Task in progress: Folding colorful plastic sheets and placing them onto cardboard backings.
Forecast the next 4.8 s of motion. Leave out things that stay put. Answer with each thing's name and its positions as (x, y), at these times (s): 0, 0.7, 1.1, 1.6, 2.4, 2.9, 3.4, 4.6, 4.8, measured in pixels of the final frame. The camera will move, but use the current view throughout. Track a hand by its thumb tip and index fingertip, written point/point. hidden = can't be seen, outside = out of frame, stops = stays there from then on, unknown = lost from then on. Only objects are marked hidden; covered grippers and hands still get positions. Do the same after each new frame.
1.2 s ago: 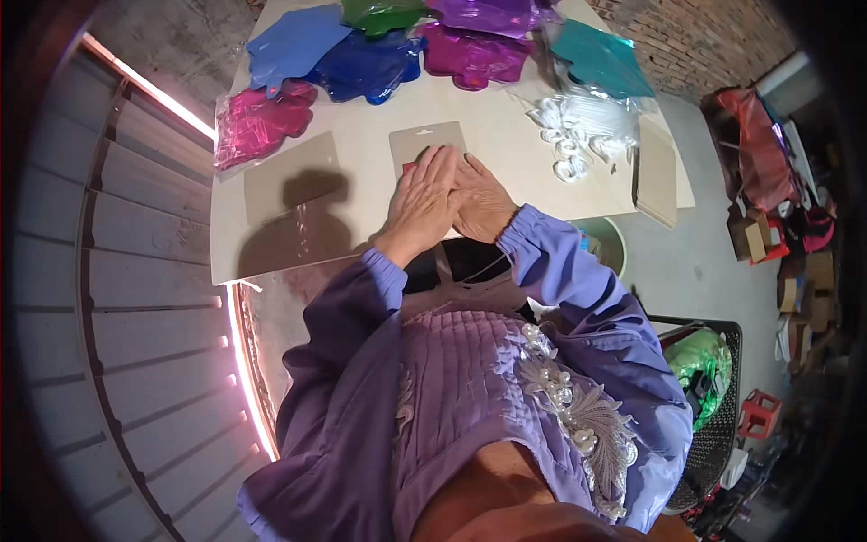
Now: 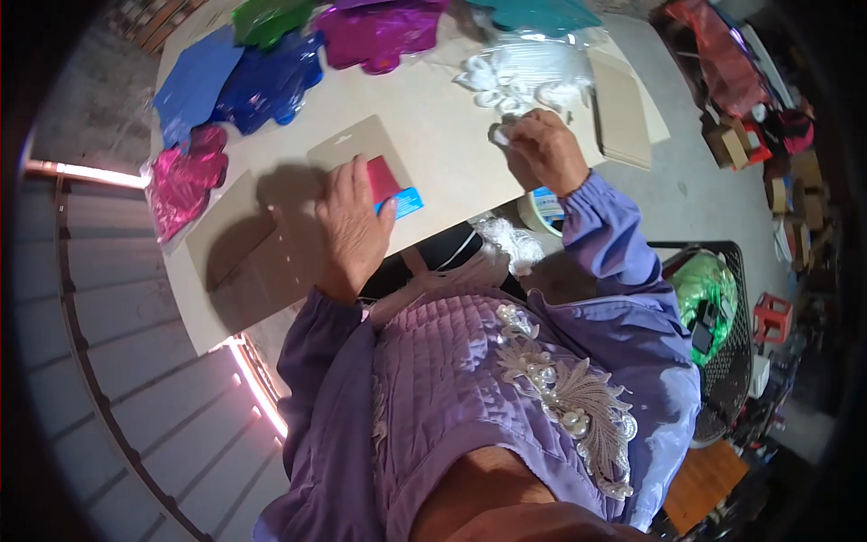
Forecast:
cardboard backing with folded pink sheet and blue label: (368, 176) (368, 176) (368, 176) (368, 176) (368, 176) (368, 176) (370, 209) (385, 283) (392, 285)
small white ribbon coil: (503, 134) (306, 201) (313, 206) (314, 204) hidden hidden hidden hidden hidden
left hand: (394, 205)/(359, 160) (349, 238)/(303, 200) (347, 249)/(298, 211) (355, 242)/(310, 203) (361, 237)/(322, 197) (350, 244)/(323, 208) (334, 282)/(323, 248) (311, 423)/(291, 404) (253, 431)/(222, 429)
right hand: (518, 143)/(517, 133) (321, 178)/(322, 175) (325, 194)/(323, 196) (348, 151)/(338, 155) (357, 151)/(358, 169) (356, 243)/(336, 205) (364, 288)/(339, 265) (332, 403)/(332, 399) (335, 419)/(338, 417)

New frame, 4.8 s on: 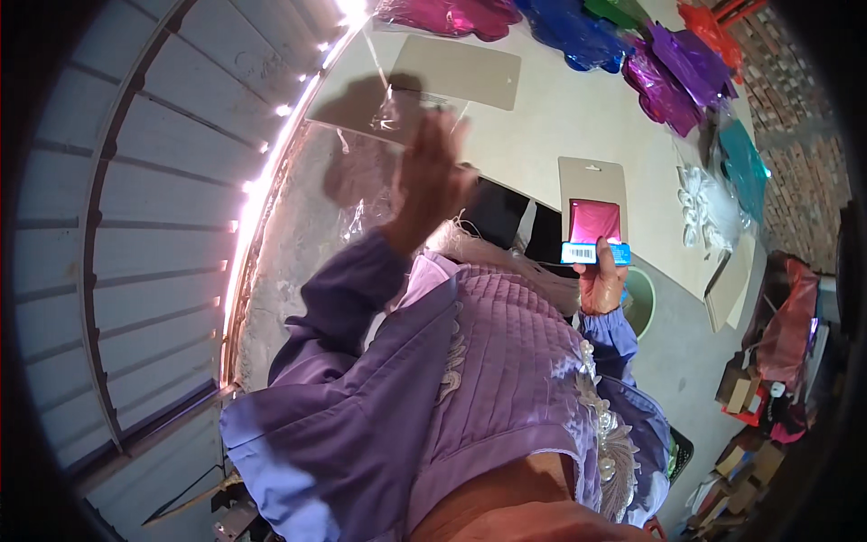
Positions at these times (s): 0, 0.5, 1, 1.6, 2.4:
cardboard backing with folded pink sheet and blue label: (593, 213) (567, 216) (624, 223) (709, 276) (650, 240)
clear plastic packaging bag: (402, 111) (403, 135) (603, 14) (658, 173) (656, 159)
left hand: (480, 170)/(476, 122) (387, 143)/(396, 134) outside (668, 117)/(680, 97) (664, 159)/(672, 142)
right hand: (606, 240)/(604, 241) (572, 241)/(571, 241) (643, 249)/(641, 250) (724, 296)/(721, 294) (689, 252)/(685, 253)

